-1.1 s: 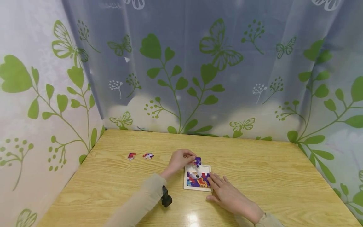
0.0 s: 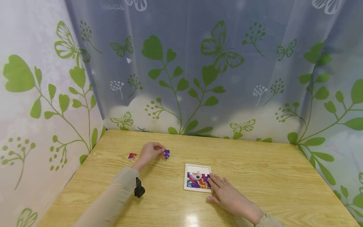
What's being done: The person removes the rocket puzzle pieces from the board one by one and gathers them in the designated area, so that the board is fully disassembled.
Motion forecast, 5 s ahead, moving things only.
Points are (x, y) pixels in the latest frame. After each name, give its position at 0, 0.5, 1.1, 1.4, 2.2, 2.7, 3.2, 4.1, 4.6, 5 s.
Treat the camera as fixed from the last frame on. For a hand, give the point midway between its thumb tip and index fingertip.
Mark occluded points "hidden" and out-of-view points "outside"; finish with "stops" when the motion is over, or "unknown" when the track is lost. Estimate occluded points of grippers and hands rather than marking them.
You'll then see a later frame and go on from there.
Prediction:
left hand: (166, 148) (168, 153) (170, 148) (176, 152) (192, 164) (191, 167) stops

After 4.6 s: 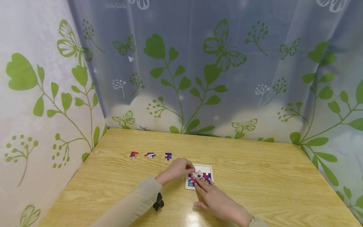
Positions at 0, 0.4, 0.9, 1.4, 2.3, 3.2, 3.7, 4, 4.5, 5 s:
white and purple rocket-nose puzzle piece: (193, 176) (193, 176) (193, 175) (193, 174) (193, 174) (176, 165) (157, 164) (146, 163) (129, 167) (130, 169)
left hand: (194, 168) (193, 168) (193, 169) (191, 169) (191, 168) (174, 159) (156, 157) (146, 157) (131, 160) (132, 163)

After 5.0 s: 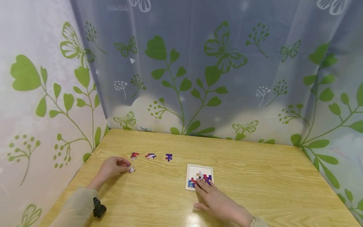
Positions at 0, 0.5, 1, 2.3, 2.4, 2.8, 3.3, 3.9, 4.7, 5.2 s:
white rocket-window puzzle piece: (200, 175) (200, 175) (200, 175) (200, 175) (200, 175) (199, 177) (200, 177) (200, 176) (188, 168) (171, 164)
left hand: (133, 164) (137, 154) (156, 150) (197, 165) (198, 166) (199, 168) (200, 168) (200, 168) (188, 160) (172, 157)

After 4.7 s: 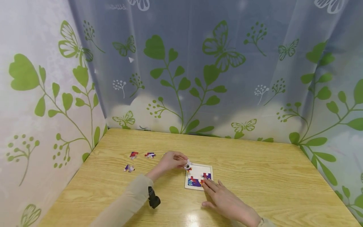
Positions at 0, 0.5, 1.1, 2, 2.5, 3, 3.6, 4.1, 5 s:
white rocket-window puzzle piece: (188, 166) (171, 163) (150, 164) (149, 167) stops
left hand: (187, 159) (171, 156) (152, 158) (151, 163) (158, 153) (178, 154) (197, 160) (201, 166) (204, 169)
right hand: (201, 189) (202, 189) (201, 189) (202, 189) (202, 188) (201, 188) (208, 187) (209, 189) unknown

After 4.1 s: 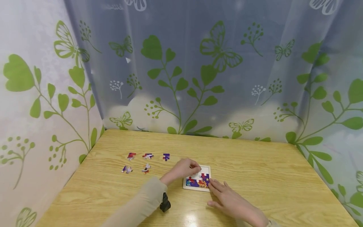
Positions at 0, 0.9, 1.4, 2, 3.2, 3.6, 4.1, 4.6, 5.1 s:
red and purple edge puzzle piece: (205, 177) (205, 177) (205, 176) (205, 176) (175, 158) (165, 165) (166, 168) stops
left hand: (200, 166) (202, 169) (202, 170) (202, 169) (173, 153) (164, 159) (166, 164) (167, 161) (179, 158)

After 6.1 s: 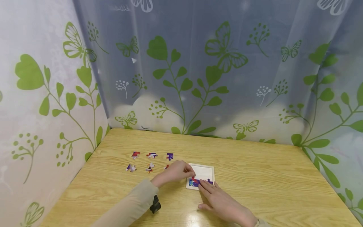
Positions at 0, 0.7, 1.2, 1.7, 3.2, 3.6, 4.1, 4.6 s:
blue and red corner puzzle piece: (193, 182) (193, 183) (193, 182) (193, 181) (142, 171) (126, 178) (124, 180) (124, 181)
left hand: (194, 172) (194, 172) (193, 174) (191, 174) (144, 165) (129, 169) (131, 174) (130, 168)

